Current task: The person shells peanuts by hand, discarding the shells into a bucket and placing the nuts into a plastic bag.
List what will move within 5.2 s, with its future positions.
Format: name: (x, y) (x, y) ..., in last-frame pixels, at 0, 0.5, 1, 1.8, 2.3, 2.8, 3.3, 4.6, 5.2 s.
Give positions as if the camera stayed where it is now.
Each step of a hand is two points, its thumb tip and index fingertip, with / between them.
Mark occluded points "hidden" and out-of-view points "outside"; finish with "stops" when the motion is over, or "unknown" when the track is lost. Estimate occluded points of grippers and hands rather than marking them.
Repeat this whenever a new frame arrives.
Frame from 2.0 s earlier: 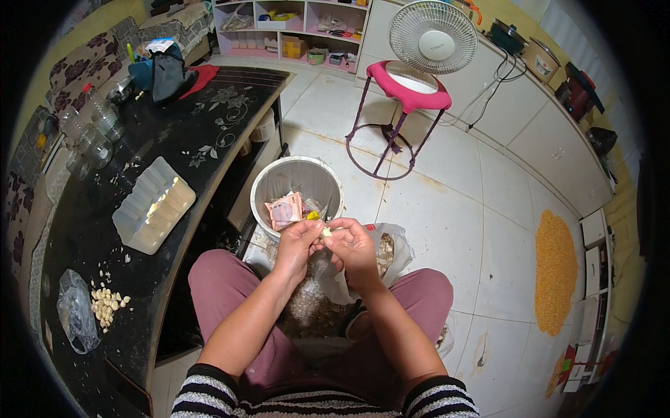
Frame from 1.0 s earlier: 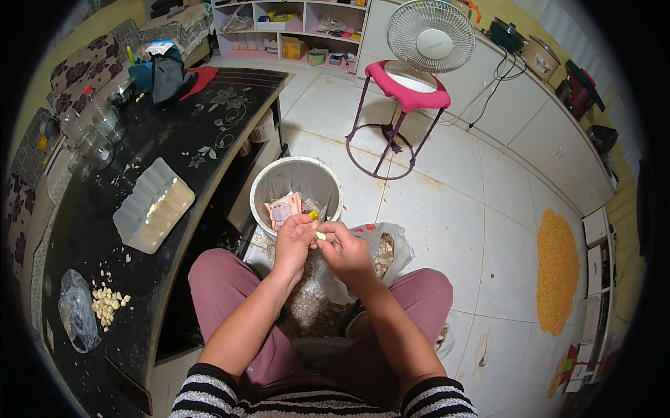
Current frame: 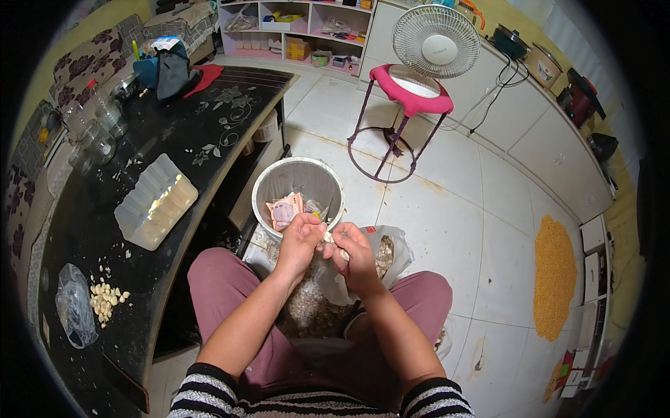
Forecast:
pale garlic clove: (328, 236) (318, 220) (304, 226) hidden hidden hidden hidden hidden hidden
small white garlic clove: (344, 255) (351, 250) (339, 252) (318, 244) (332, 246) (333, 251) (341, 239) hidden hidden
left hand: (322, 224)/(320, 222) (316, 222)/(317, 216) (304, 231)/(307, 221) (294, 246)/(293, 225) (330, 252)/(330, 239) (331, 259)/(325, 250) (332, 239)/(330, 248) (333, 230)/(340, 245) (338, 229)/(345, 246)
right hand: (338, 234)/(334, 233) (348, 226)/(341, 234) (333, 233)/(323, 229) (325, 234)/(303, 236) (344, 240)/(322, 240) (341, 242)/(324, 254) (340, 249)/(336, 231) (343, 236)/(333, 227) (350, 231)/(332, 228)

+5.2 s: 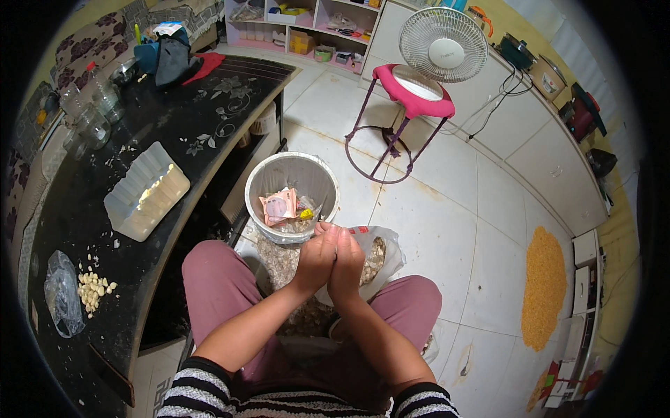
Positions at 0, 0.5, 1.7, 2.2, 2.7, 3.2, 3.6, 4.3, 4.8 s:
small white garlic clove: hidden hidden (332, 226) (319, 236) (323, 238) (328, 236) (328, 239) (321, 228) hidden
left hand: (332, 229)/(338, 246) (333, 233)/(337, 250) (323, 222)/(339, 223) (319, 234)/(332, 225) (321, 235)/(332, 222) (327, 241)/(336, 229) (331, 249)/(334, 232) (321, 235)/(325, 224) (334, 252)/(334, 241)
right hand: (344, 232)/(325, 227) (347, 230)/(321, 228) (368, 228)/(341, 222) (372, 227)/(344, 220) (333, 245)/(335, 230) (335, 241)/(330, 241) (339, 236)/(334, 238) (354, 231)/(339, 233) (363, 225)/(328, 221)

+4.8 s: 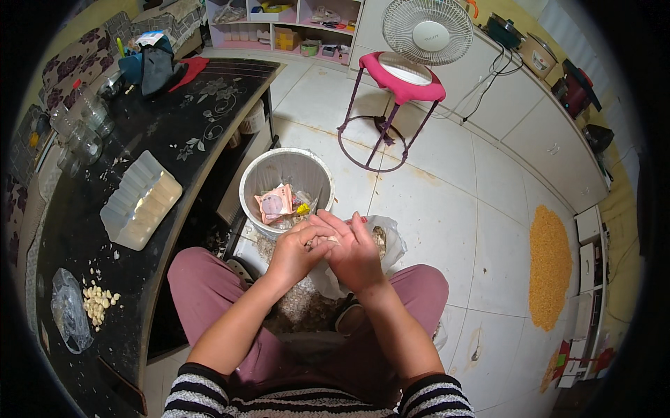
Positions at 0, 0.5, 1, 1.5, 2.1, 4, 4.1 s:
small white garlic clove: (333, 239) (322, 229) (321, 229) (318, 233) (323, 232) (318, 234) (318, 234)
left hand: (330, 244)/(329, 234) (317, 224)/(323, 235) (319, 235)/(318, 235) (316, 233)/(311, 239) (314, 231)/(309, 237) (312, 224)/(312, 240) (312, 223)/(311, 240)
right hand: (357, 215)/(321, 214) (328, 231)/(320, 223) (326, 235)/(323, 229) stops

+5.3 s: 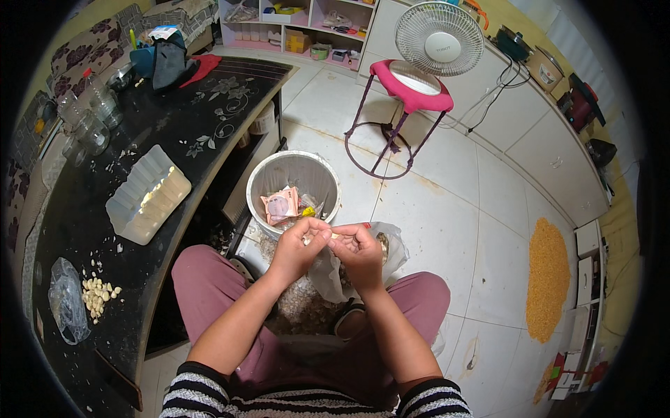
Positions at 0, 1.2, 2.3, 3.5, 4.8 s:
small white garlic clove: (335, 236) (319, 234) hidden hidden hidden
left hand: (328, 233)/(328, 230) (314, 222)/(335, 221) (313, 231)/(345, 228) (345, 255)/(360, 238) (344, 243)/(354, 231)
right hand: (331, 242)/(333, 231) (329, 239)/(327, 224) (313, 231)/(333, 211) (315, 237)/(330, 198) (316, 245)/(318, 203)

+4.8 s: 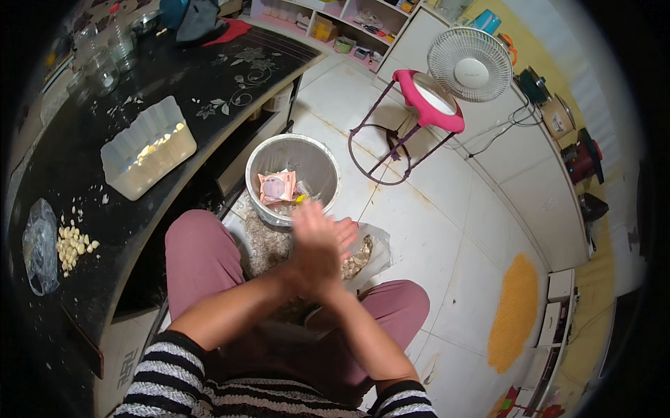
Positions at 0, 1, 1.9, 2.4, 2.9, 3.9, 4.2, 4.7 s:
small white garlic clove: hidden (330, 243) hidden hidden (315, 225) (321, 237) (318, 232) (316, 226)
left hand: (343, 237)/(353, 227) (322, 214)/(355, 220) (338, 218)/(348, 216) (339, 225)/(343, 223) (338, 224)/(340, 221) (348, 250)/(357, 227) (346, 238)/(351, 233) (344, 232)/(344, 231)
right hand: (317, 233)/(329, 192) (340, 234)/(339, 224) (359, 224)/(349, 218) (339, 237)/(348, 226) (342, 236)/(346, 224) (356, 232)/(342, 228) (356, 235)/(342, 233) (352, 235)/(341, 239)

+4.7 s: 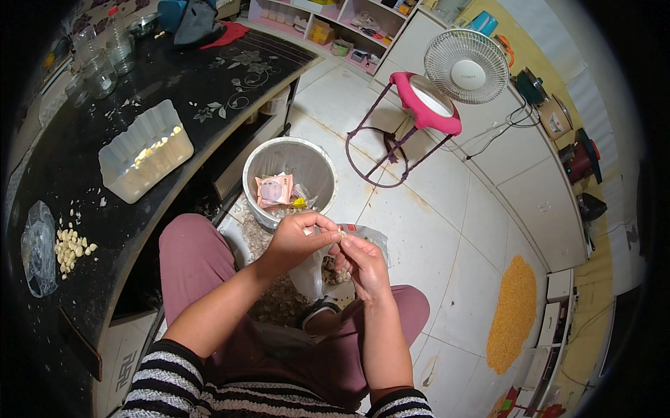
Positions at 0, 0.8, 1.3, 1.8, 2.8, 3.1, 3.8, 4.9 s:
left hand: (337, 237)/(337, 236) (338, 237)/(335, 235) (335, 240)/(333, 239) (336, 246)/(332, 243) (340, 245)/(336, 248) (342, 245)/(339, 248) (337, 242)/(334, 237) (339, 237)/(327, 252)
right hand: (346, 239)/(334, 243) (337, 241)/(334, 235) (333, 246)/(333, 239) (332, 250)/(332, 246) (338, 252)/(339, 250) stops

